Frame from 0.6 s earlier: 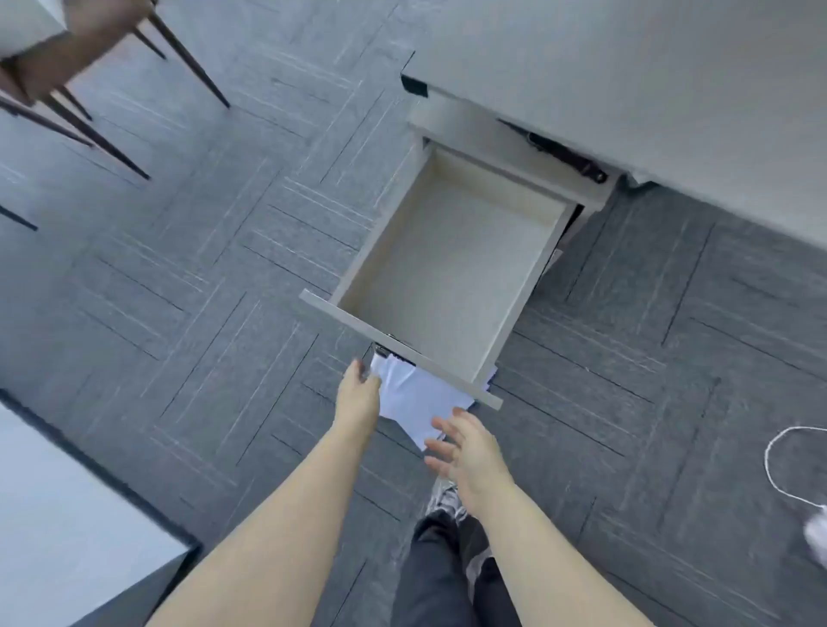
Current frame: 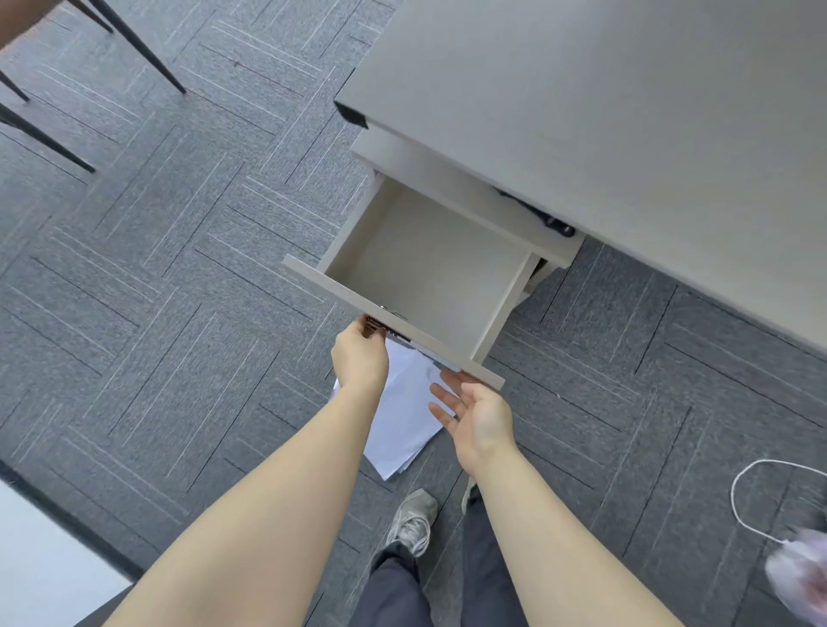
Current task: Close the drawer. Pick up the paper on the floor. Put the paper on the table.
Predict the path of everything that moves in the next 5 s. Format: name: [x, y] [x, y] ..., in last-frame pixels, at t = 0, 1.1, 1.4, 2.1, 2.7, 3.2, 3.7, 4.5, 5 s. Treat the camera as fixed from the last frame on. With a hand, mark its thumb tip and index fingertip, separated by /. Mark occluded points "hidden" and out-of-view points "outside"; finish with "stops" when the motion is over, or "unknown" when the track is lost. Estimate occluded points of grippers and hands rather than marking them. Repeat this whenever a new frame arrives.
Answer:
light grey drawer with combination lock: [413, 282] [453, 229] [462, 237] [462, 237] [462, 237] [462, 237] [462, 237] [462, 237] hidden
stack of white paper: [401, 411] [401, 411] [401, 411] [401, 411] [395, 396] [381, 392] [377, 272] [653, 7] [604, 3]
left hand: [379, 327]/[385, 320] [438, 220]/[431, 234] [443, 221]/[440, 230] [307, 407]/[309, 410] [353, 385]/[342, 390] [349, 402]/[349, 394] [276, 320]/[271, 310] outside outside
right hand: [466, 390]/[452, 373] [523, 273]/[518, 262] [524, 272]/[520, 262] [405, 436]/[409, 427] [411, 416]/[429, 422] [396, 408]/[398, 408] [364, 331]/[359, 318] outside outside

